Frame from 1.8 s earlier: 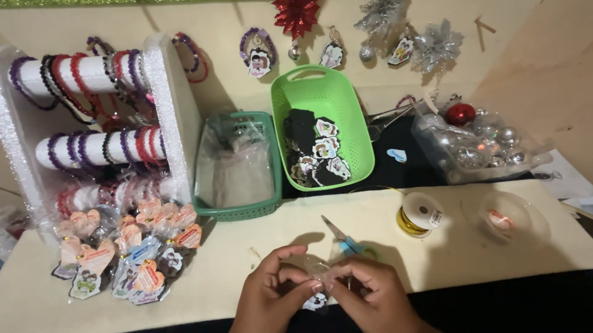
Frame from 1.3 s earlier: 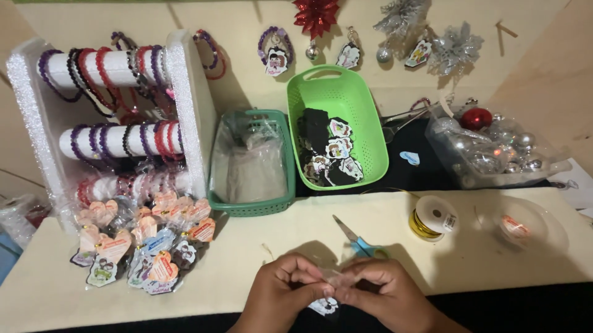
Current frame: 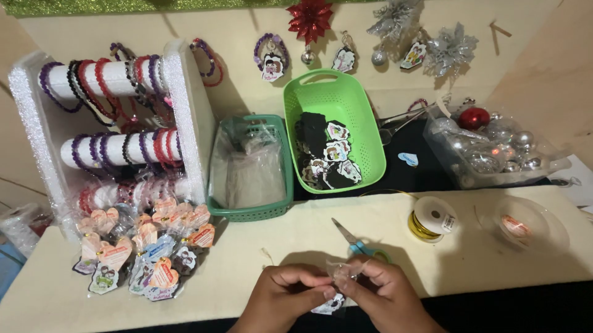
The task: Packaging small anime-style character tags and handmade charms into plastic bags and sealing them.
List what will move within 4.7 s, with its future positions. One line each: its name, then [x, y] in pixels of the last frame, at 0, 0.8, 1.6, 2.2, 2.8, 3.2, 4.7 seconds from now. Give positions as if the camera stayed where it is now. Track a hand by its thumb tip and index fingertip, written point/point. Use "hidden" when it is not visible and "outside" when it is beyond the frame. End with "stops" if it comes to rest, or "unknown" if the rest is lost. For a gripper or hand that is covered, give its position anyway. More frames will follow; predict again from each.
clear plastic bag with character charm inside: [332, 294] [327, 304] [327, 303] [326, 296] [326, 289] [321, 286] [319, 290]
left hand: [326, 294]/[326, 286] [331, 299]/[334, 289] [329, 297]/[332, 283] [326, 286]/[328, 279] [325, 278]/[330, 277] [319, 278]/[322, 270] [317, 279]/[318, 274]
right hand: [344, 285]/[340, 277] [345, 289]/[346, 285] [341, 291]/[346, 289] [345, 285]/[344, 283] [344, 283]/[348, 276] [452, 221]/[455, 216] [519, 221]/[535, 225]

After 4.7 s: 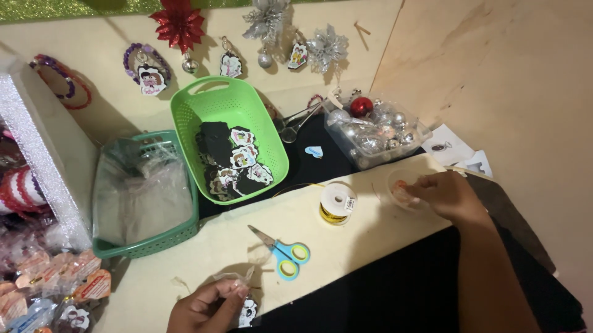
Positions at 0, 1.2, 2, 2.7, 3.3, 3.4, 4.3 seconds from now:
right hand: [408, 190]/[421, 190] [406, 189]/[414, 187] [409, 183]/[413, 183] [414, 180]/[411, 180] [417, 180]/[407, 175] [407, 183]/[408, 177] [407, 188]/[406, 181]

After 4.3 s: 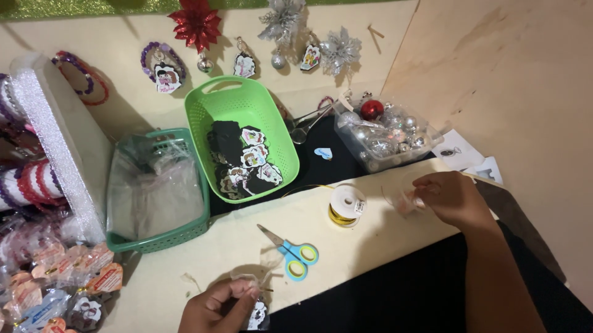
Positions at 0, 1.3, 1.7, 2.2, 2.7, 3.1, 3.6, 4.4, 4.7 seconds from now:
orange heart-shaped tag: [419, 200] [281, 282] [277, 286] [276, 287] [282, 284] [277, 290] [268, 299] [268, 303] [269, 296]
left hand: [254, 293]/[256, 289] [244, 290]/[252, 291] [246, 290]/[251, 296] [245, 292]/[252, 297] [241, 290]/[251, 293] [244, 294]/[253, 296] [249, 305]/[257, 300] [257, 307]/[265, 303] [259, 304]/[270, 295]
right hand: [418, 193]/[418, 186] [277, 286]/[270, 276] [277, 289]/[269, 283] [276, 291]/[268, 283] [287, 285]/[287, 272] [280, 291]/[277, 280] [279, 296]/[269, 290] [281, 302]/[275, 299] [280, 294]/[277, 290]

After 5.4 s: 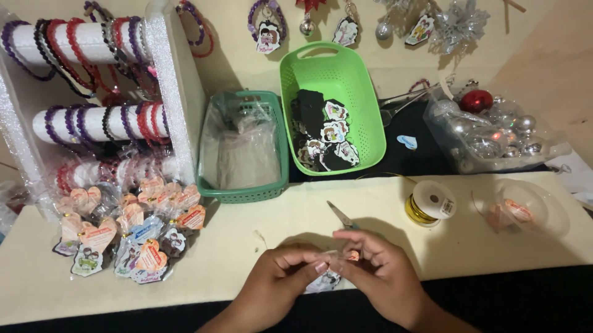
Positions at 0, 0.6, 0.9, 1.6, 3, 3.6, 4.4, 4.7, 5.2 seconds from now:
clear plastic bag with character charm inside: [325, 277] [330, 300] [331, 293] [334, 279] [343, 256] [22, 249] [44, 231] [54, 224] [45, 231]
orange heart-shaped tag: [350, 256] [341, 283] [346, 275] [356, 260] [351, 261] [5, 240] [51, 219] [55, 214] [47, 219]
left hand: [323, 268]/[334, 265] [315, 290]/[321, 289] [314, 312]/[318, 299] [315, 283]/[320, 275] [319, 296]/[322, 285] outside/[10, 243] [34, 220]/[42, 218] [40, 216]/[44, 217] [32, 201]/outside
right hand: [339, 267]/[334, 239] [337, 294]/[336, 285] [346, 298]/[337, 292] [364, 259]/[362, 248] [363, 225]/[363, 233] [348, 240]/[342, 225] [342, 244]/[335, 230] [336, 255]/[330, 241] [336, 266]/[331, 246]

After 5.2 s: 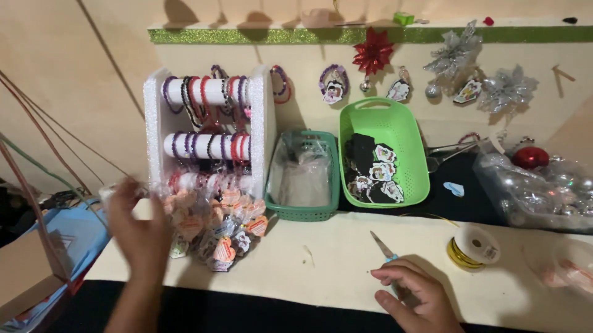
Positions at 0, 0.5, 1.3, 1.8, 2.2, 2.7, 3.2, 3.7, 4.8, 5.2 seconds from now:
small clear plastic bag: hidden hidden hidden hidden [303, 195] [375, 279] [361, 290] [359, 291] [348, 289] [364, 289]
left hand: [158, 195]/[137, 182] [301, 223]/[306, 207] [303, 220]/[308, 216] [299, 218]/[311, 207] [303, 216]/[308, 211] [367, 322]/[378, 304] [351, 286]/[344, 250] [355, 291]/[359, 291] [345, 298]/[341, 290] [356, 294]/[356, 289]
right hand: [379, 295]/[376, 275] [375, 308]/[375, 283] [374, 310]/[370, 279] [372, 312]/[370, 281] [374, 309]/[371, 280] [386, 281]/[377, 276] [379, 289]/[371, 281] [377, 296]/[378, 281] [498, 224]/[508, 221] [419, 213]/[423, 206]

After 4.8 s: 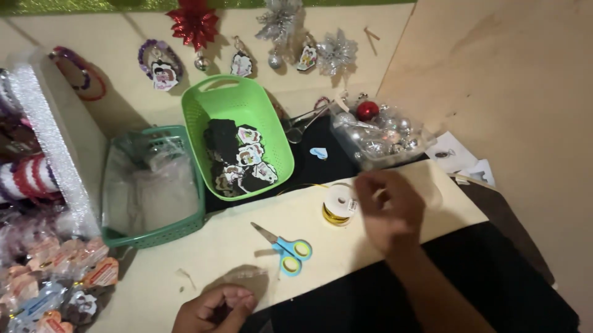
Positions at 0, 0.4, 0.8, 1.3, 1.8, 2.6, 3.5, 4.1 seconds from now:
small clear plastic bag: [250, 291] [263, 290] [261, 296] [254, 301] [243, 318] [250, 305] stops
anime character tag with pink figure: hidden hidden [255, 172] [246, 170] [238, 285] [266, 259] [254, 285] [255, 293]
left hand: [250, 303]/[243, 296] [256, 299]/[255, 293] [252, 306]/[250, 303] [248, 312]/[250, 303] [237, 297]/[244, 297] [243, 302]/[248, 297] [250, 304]/[255, 303] [260, 316]/[257, 307]
right hand: [359, 182]/[365, 177] [291, 195]/[293, 185] [261, 191]/[251, 172] [247, 175]/[253, 166] [251, 308]/[238, 287] [280, 257]/[278, 249] [268, 290]/[261, 271] [269, 285]/[264, 276]

